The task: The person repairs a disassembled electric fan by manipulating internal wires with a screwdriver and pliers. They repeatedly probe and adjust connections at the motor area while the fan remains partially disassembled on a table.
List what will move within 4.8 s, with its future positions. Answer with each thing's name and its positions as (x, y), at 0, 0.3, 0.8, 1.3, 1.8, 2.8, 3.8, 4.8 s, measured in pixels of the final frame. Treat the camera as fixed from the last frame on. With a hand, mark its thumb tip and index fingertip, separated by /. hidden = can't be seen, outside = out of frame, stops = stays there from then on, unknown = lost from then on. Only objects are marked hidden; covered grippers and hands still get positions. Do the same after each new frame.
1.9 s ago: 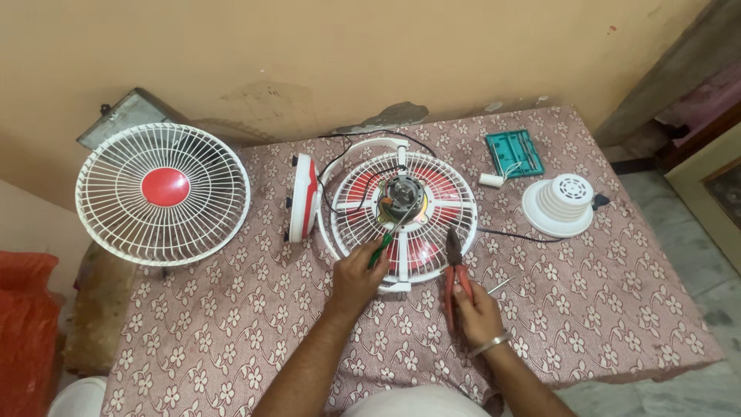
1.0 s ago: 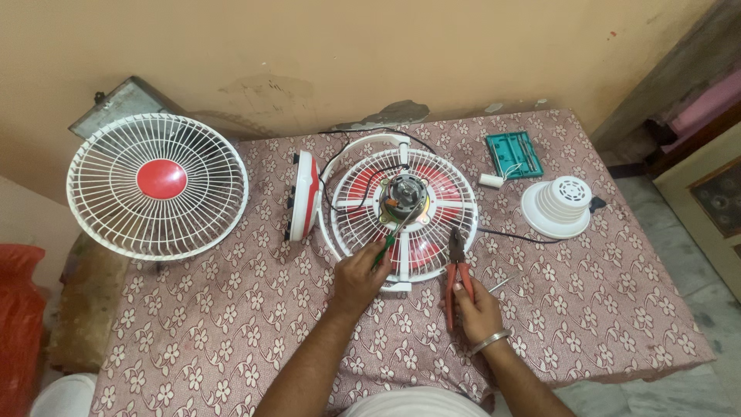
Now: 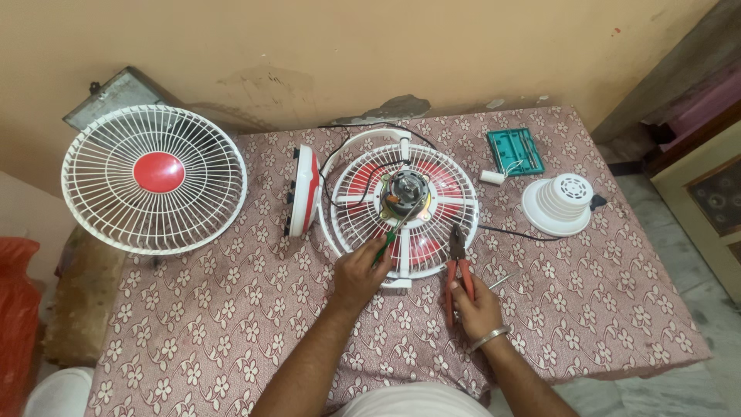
red-handled pliers: (459, 270) (459, 270) (459, 270) (456, 266) (454, 248) (473, 214) (446, 183) (428, 191)
right hand: (454, 284)/(451, 279) (454, 285)/(452, 282) (453, 284)/(452, 282) (456, 281)/(453, 278) (462, 261)/(456, 253) (457, 209)/(473, 223) (420, 186)/(452, 187) (420, 191)/(457, 191)

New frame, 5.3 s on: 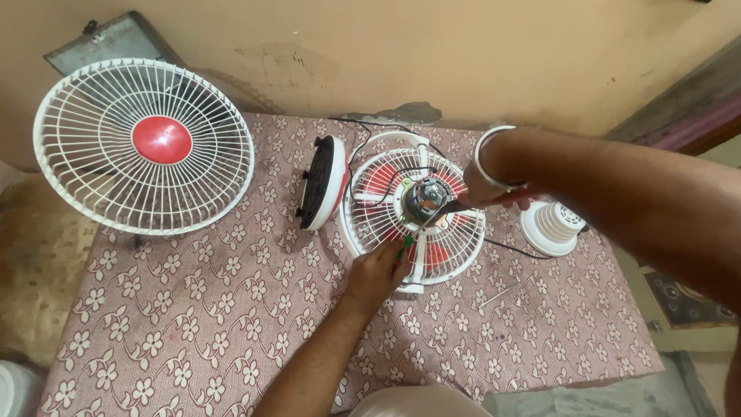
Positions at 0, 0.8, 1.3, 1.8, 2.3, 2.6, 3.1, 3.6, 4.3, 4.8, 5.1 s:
red-handled pliers: (477, 204) (488, 196) (496, 200) (496, 203) (495, 204) (494, 204) (494, 201) (492, 198) stops
right hand: (464, 199)/(499, 206) (488, 205)/(501, 204) (480, 199)/(500, 200) (475, 196)/(498, 212) (479, 196)/(498, 207) (469, 193)/(504, 212) (464, 195)/(512, 207) (464, 194)/(498, 206) (463, 198)/(496, 202) stops

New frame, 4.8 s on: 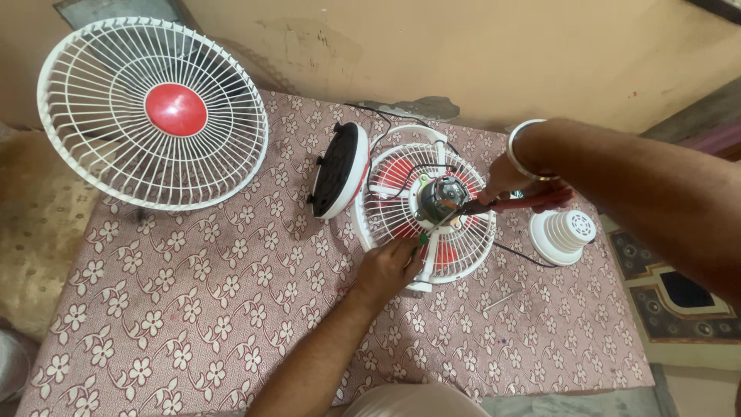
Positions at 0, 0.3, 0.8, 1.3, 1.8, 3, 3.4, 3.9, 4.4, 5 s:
green-handled screwdriver: (425, 236) (426, 236) (427, 235) (427, 235) (428, 235) (456, 334) stops
red-handled pliers: (509, 202) (510, 201) (493, 205) (488, 202) (498, 199) (501, 174) (495, 174) (511, 186) (499, 176) (504, 182)
left hand: (422, 251)/(419, 239) (422, 252)/(421, 238) (421, 251)/(421, 238) (422, 250)/(419, 240) (411, 247)/(414, 239) (489, 229)/(496, 147) (482, 206)/(480, 190) (500, 202)/(486, 198) (496, 201)/(480, 193) (493, 147)/(480, 113)
right hand: (484, 202)/(512, 213) (486, 204)/(517, 211) (498, 218)/(517, 209) (517, 228)/(504, 196) (517, 196)/(501, 180) (515, 203)/(516, 178) (507, 210)/(503, 179) (532, 192)/(588, 141) (535, 155)/(511, 139) (527, 153)/(500, 145)

